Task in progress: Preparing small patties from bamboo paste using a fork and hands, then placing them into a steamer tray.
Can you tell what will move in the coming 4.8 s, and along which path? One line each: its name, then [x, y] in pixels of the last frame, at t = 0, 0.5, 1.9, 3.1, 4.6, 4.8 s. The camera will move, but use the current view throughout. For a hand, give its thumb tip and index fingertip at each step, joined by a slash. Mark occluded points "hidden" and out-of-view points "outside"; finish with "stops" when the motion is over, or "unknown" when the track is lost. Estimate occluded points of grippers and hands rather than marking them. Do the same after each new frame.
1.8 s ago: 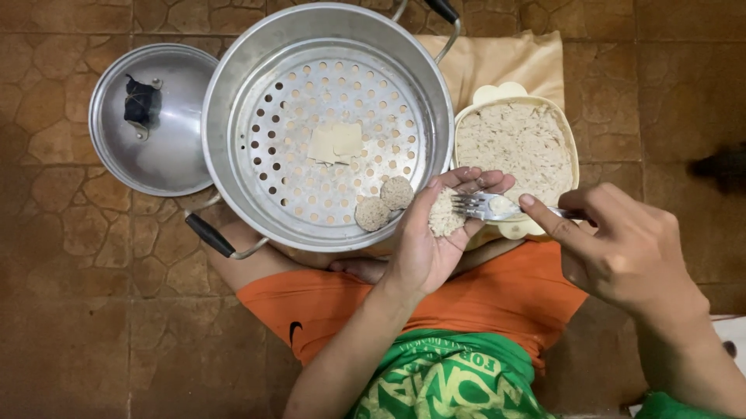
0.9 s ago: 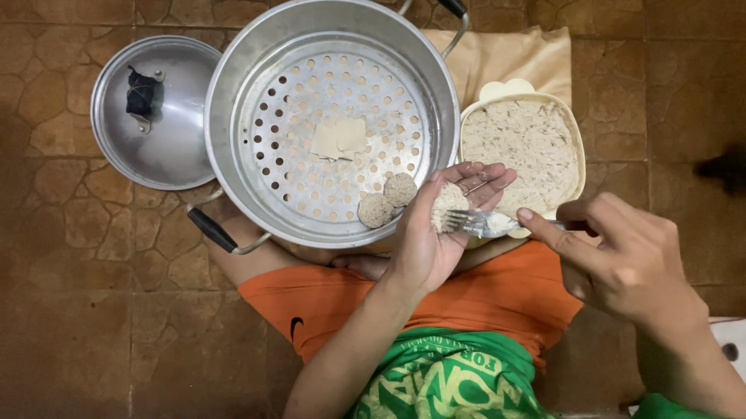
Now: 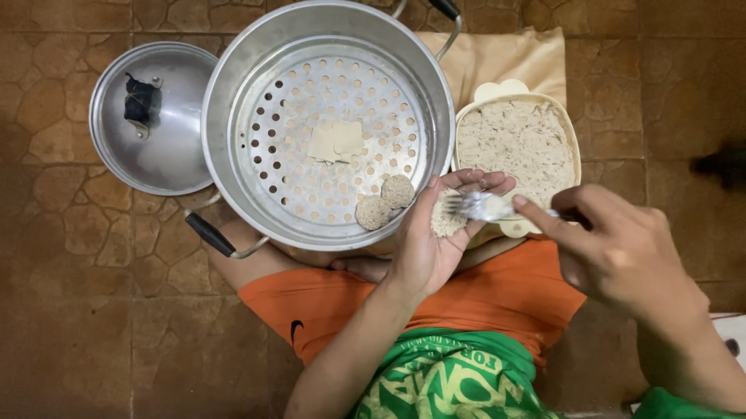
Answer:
metal fork: [514, 209] [503, 213] [510, 227] [498, 218] [513, 218] [510, 217]
left hand: [441, 179]/[480, 175] [430, 179]/[477, 179] [431, 176]/[470, 179] [433, 178]/[477, 182] [432, 177]/[454, 151] [440, 182]/[463, 163]
right hand: [581, 219]/[520, 202] [567, 221]/[509, 208] [581, 231]/[516, 220] [564, 225]/[503, 208] [579, 214]/[520, 209] [583, 217]/[517, 206]

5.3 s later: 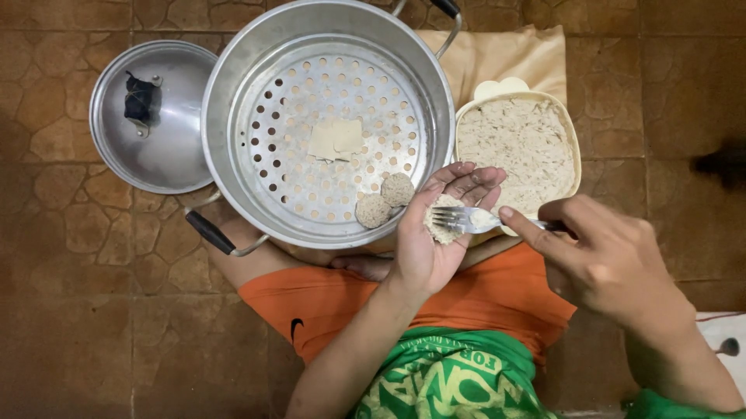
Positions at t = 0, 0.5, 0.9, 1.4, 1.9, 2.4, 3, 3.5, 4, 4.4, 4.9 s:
metal fork: [501, 221] [501, 221] [514, 216] [520, 213] [515, 227] [507, 226] [489, 231] [493, 230] [520, 217] [512, 230] [512, 229]
round bamboo paste patty: [445, 219] [445, 218] [446, 217] [430, 208] [432, 210] [431, 211] [440, 215] [440, 215] [441, 211] [436, 210] [434, 211]
left hand: [443, 185]/[468, 171] [443, 188]/[467, 173] [430, 182]/[468, 163] [422, 173]/[448, 153] [430, 180]/[445, 160] [428, 180]/[442, 164] [440, 185]/[463, 173] [438, 186]/[461, 173] [430, 198]/[459, 152] [428, 175]/[455, 162] [425, 177]/[454, 165]
right hand: [569, 225]/[505, 214] [564, 228]/[510, 214] [589, 221]/[520, 208] [589, 213]/[527, 202] [583, 232]/[521, 219] [570, 235]/[515, 218] [531, 242]/[491, 225] [559, 230]/[500, 221] [600, 227]/[526, 207] [570, 235]/[514, 222] [580, 236]/[517, 219]

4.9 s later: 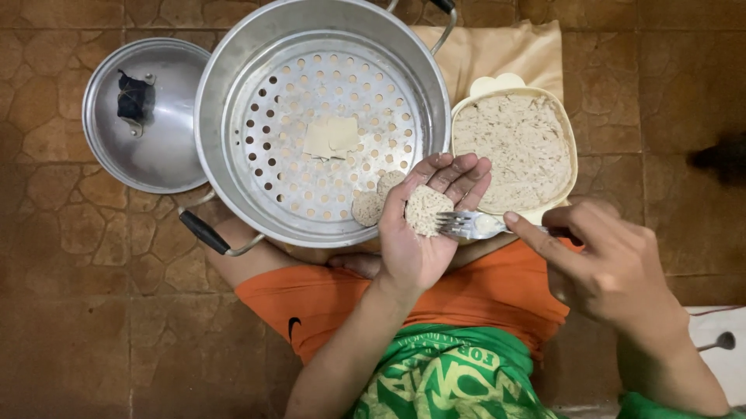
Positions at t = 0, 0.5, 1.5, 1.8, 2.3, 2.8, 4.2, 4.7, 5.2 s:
metal fork: [507, 227] [582, 171] [519, 162] [510, 162] [510, 159] [513, 160] [477, 184] [482, 203] [498, 214]
round bamboo paste patty: [429, 209] [407, 193] [407, 189] [407, 189] [407, 189] [407, 188] [416, 192] [427, 204] [431, 209]
left hand: [419, 176]/[448, 163] [386, 157]/[422, 147] [391, 157]/[421, 146] [394, 158]/[420, 147] [394, 159]/[421, 148] [397, 159]/[421, 146] [404, 159]/[438, 148] [421, 169]/[450, 156] [433, 174]/[460, 166]
right hand: [575, 234]/[512, 217] [609, 168]/[624, 195] [516, 157]/[549, 169] [509, 153]/[553, 177] [515, 155]/[552, 168] [511, 156]/[537, 169] [526, 196]/[490, 179] [521, 204]/[488, 201] [562, 224]/[500, 206]

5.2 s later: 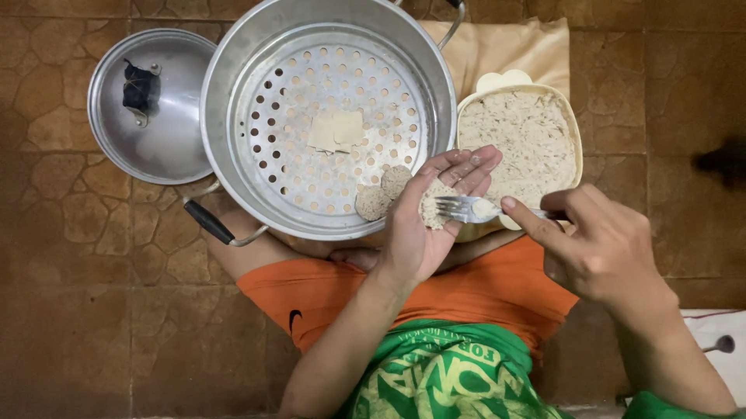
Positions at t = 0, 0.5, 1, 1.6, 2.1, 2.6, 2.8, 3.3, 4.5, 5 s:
metal fork: [504, 211] [505, 213] [511, 219] [509, 215] [494, 225] [500, 221] [497, 221] [512, 211] [506, 217] [504, 220]
round bamboo paste patty: [437, 204] [439, 207] [440, 208] [440, 209] [445, 206] [442, 209] [444, 209] [440, 213] [446, 216] [446, 215]
left hand: [439, 168]/[467, 161] [440, 172]/[469, 165] [436, 171]/[466, 166] [439, 173]/[470, 167] [442, 173]/[473, 167] [438, 172]/[468, 168] [440, 172]/[471, 169] [439, 175]/[475, 168] [449, 180]/[487, 171] [444, 177]/[484, 168]
right hand: [568, 222]/[506, 202] [580, 228]/[509, 202] [590, 226]/[520, 207] [592, 217]/[518, 204] [570, 232]/[502, 214] [572, 217]/[508, 210] [577, 232]/[502, 209] [592, 211]/[525, 199] [589, 227]/[516, 206] [587, 238]/[512, 211]

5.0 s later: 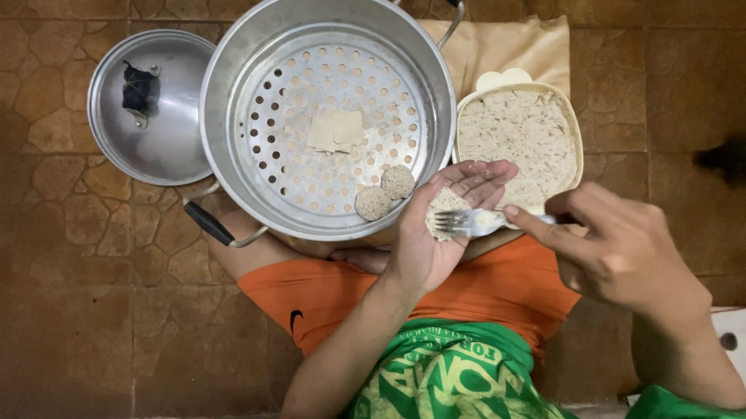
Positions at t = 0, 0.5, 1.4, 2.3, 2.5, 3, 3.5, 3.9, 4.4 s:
metal fork: [505, 220] [520, 210] [510, 226] [509, 227] [496, 231] [512, 222] [519, 213] [512, 226] [496, 231]
round bamboo paste patty: [446, 215] [443, 208] [433, 211] [432, 212] [437, 210] [433, 213] [433, 205] stops
left hand: [444, 177]/[484, 168] [423, 178]/[463, 140] [426, 176]/[447, 155] [426, 178]/[444, 158] [432, 178]/[450, 159] [418, 175]/[449, 160] [427, 169]/[451, 152] [424, 172]/[447, 159] [423, 175]/[444, 161]
right hand: [588, 237]/[513, 211] [601, 205]/[531, 198] [579, 229]/[513, 216] [582, 226]/[517, 216] [564, 237]/[501, 220] [581, 224]/[519, 213] [594, 211]/[526, 204] [588, 242]/[515, 214] [562, 245]/[498, 223]

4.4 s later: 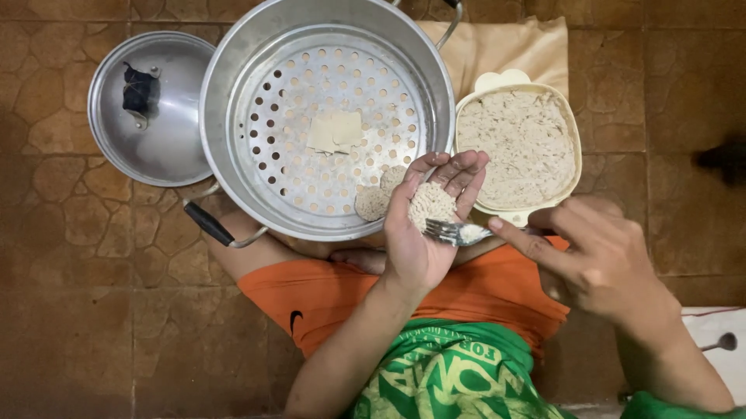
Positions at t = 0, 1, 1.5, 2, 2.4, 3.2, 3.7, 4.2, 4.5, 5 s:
metal fork: [494, 232] [513, 213] [492, 225] [508, 212] [521, 205] [521, 213] [572, 174] [610, 168] [609, 172] [596, 180]
round bamboo paste patty: [432, 207] [436, 208] [440, 214] [430, 213] [444, 209] [433, 205] [423, 197] [418, 184] stops
left hand: [422, 175]/[442, 162] [414, 166]/[447, 138] [439, 180]/[458, 155] [424, 175]/[444, 154] [429, 192]/[455, 147] [425, 166]/[460, 154] [413, 159]/[446, 147] [409, 153]/[440, 139] stops
right hand: [560, 245]/[497, 223] [580, 207]/[521, 202] [555, 240]/[498, 216] [579, 214]/[517, 207] [592, 214]/[527, 197] [599, 221]/[524, 203] [632, 185]/[583, 168] [628, 152]/[666, 174] [625, 155]/[654, 181] [612, 175]/[654, 190]

